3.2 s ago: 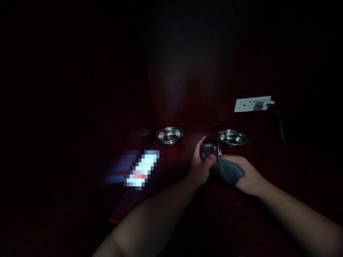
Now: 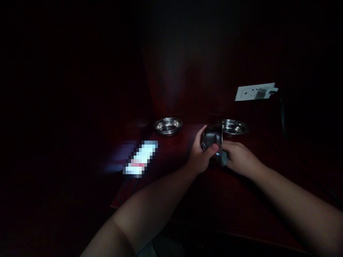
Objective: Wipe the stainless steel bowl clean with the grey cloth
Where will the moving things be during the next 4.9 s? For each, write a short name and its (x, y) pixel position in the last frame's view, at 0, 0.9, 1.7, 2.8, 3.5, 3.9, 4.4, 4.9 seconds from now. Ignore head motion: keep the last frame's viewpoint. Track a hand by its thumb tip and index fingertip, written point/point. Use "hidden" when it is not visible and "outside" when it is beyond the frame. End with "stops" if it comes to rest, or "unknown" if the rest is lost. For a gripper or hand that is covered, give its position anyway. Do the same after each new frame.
stainless steel bowl: (213, 141) (218, 142) (220, 142) (219, 135) (221, 141) (224, 150) (219, 137) (226, 150)
grey cloth: (225, 158) (242, 138) (240, 138) (250, 132) (248, 131) (249, 132) stops
left hand: (217, 144)/(207, 127) (222, 150)/(211, 128) (224, 151)/(211, 126) (211, 136)/(196, 126) (209, 135)/(201, 124) (215, 144)/(209, 127) (204, 133)/(204, 131) (216, 142)/(212, 137)
right hand: (221, 155)/(211, 153) (228, 138)/(225, 137) (226, 139)/(227, 135) (241, 131)/(238, 137) (239, 127)/(239, 132) unknown

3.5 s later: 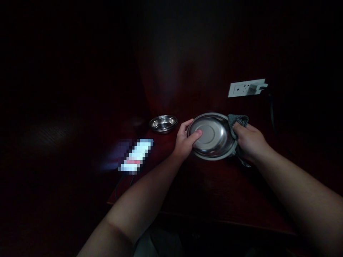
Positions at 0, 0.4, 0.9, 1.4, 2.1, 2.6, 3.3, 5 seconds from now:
stainless steel bowl: (212, 136) (215, 145) (211, 133) (217, 145) (211, 137) (215, 145) (211, 137) (216, 146)
left hand: (201, 130)/(194, 121) (206, 139)/(201, 123) (196, 129)/(197, 128) (207, 138)/(204, 133) (200, 131)/(199, 130) (207, 138)/(203, 133) (197, 130)/(197, 131) (207, 139)/(202, 130)

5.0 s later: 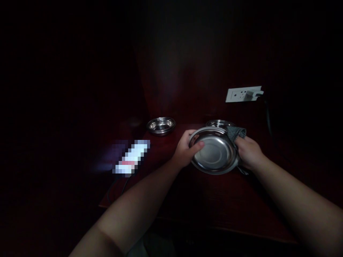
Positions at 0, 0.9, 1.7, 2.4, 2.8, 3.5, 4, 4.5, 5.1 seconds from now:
stainless steel bowl: (213, 151) (210, 143) (213, 150) (209, 145) (205, 143) (210, 146) (212, 152) (213, 145) (212, 148)
grey cloth: (236, 136) (236, 135) (234, 136) (235, 134) (231, 140) (231, 141) (231, 143) (234, 138) (232, 138)
left hand: (204, 144)/(199, 134) (197, 136)/(196, 134) (202, 140)/(200, 138) (201, 137)/(196, 134) (202, 137)/(194, 132) (201, 137)/(197, 134) (206, 143)/(202, 139) (201, 137)/(200, 135) (203, 139)/(201, 137)
right hand: (229, 133)/(231, 136) (229, 134)/(227, 137) (225, 135)/(229, 139) (228, 132)/(226, 139) (238, 129)/(229, 132) (224, 133)/(222, 139) (222, 136)/(222, 140) (228, 131)/(227, 136) (223, 133)/(223, 137)

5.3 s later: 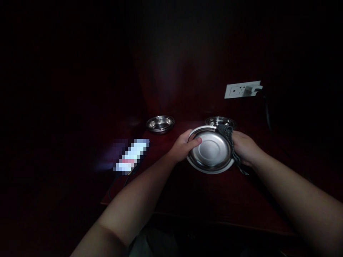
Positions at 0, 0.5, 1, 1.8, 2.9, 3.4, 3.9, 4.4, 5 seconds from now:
stainless steel bowl: (211, 150) (213, 134) (210, 136) (213, 153) (211, 147) (211, 157) (210, 143) (210, 151) (212, 150)
grey cloth: (228, 137) (239, 130) (234, 133) (226, 138) (228, 138) (223, 142) (230, 133) (224, 138) (226, 136)
left hand: (203, 139)/(200, 138) (198, 136)/(198, 133) (203, 140)/(197, 128) (206, 153)/(204, 137) (200, 140)/(199, 136) (203, 146)/(203, 143) (196, 136)/(198, 134) (199, 139)/(199, 140) (199, 137)/(199, 138)
right hand: (218, 133)/(218, 135) (232, 123)/(232, 127) (226, 128)/(225, 129) (218, 134)/(218, 137) (221, 129)/(218, 134) (214, 135)/(208, 140) (225, 126)/(218, 132) (218, 131)/(211, 136) (220, 129)/(214, 134)

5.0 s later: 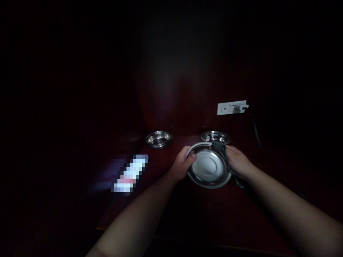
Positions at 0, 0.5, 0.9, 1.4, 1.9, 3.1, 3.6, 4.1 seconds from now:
stainless steel bowl: (210, 166) (209, 154) (208, 156) (207, 157) (208, 162) (210, 161) (210, 158) (211, 154)
grey cloth: (221, 152) (230, 148) (229, 149) (227, 150) (225, 152) (227, 152) (230, 150) (232, 149)
left hand: (196, 154)/(196, 153) (198, 158)/(196, 149) (197, 156)/(196, 146) (194, 153)/(195, 147) (196, 153)/(197, 151) (196, 154)/(197, 152) (186, 146)/(192, 150) (191, 149)/(194, 155)
right hand: (215, 145)/(210, 150) (224, 141)/(222, 144) (221, 142)/(219, 146) (219, 146)/(219, 151) (219, 147)/(218, 152) (220, 146)/(220, 150) (222, 144)/(222, 148) (225, 142)/(225, 146)

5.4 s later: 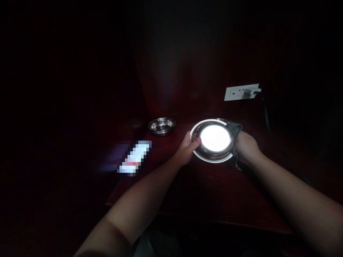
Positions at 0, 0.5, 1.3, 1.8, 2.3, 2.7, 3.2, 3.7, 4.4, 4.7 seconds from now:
stainless steel bowl: (214, 141) (213, 144) (214, 144) (214, 138) (212, 139) (211, 142) (212, 151) (215, 166) (215, 148) (215, 141)
grey cloth: (235, 136) (234, 137) (234, 137) (239, 134) (235, 135) (232, 136) (228, 138) (223, 145) (234, 136) (237, 136)
left hand: (201, 138)/(200, 133) (200, 138)/(201, 134) (201, 139)/(200, 132) (204, 142)/(200, 135) (204, 141)/(199, 133) (200, 140)/(198, 133) (200, 140)/(201, 139) (208, 150)/(210, 148) (195, 133)/(197, 141) (203, 138)/(199, 136)
right hand: (226, 129)/(227, 133) (223, 131)/(225, 135) (224, 130)/(225, 135) (231, 128)/(231, 131) (227, 129)/(226, 132) (224, 130)/(222, 134) (220, 137)/(221, 139) (216, 145)/(214, 145) (223, 134)/(228, 137) (224, 131)/(229, 134)

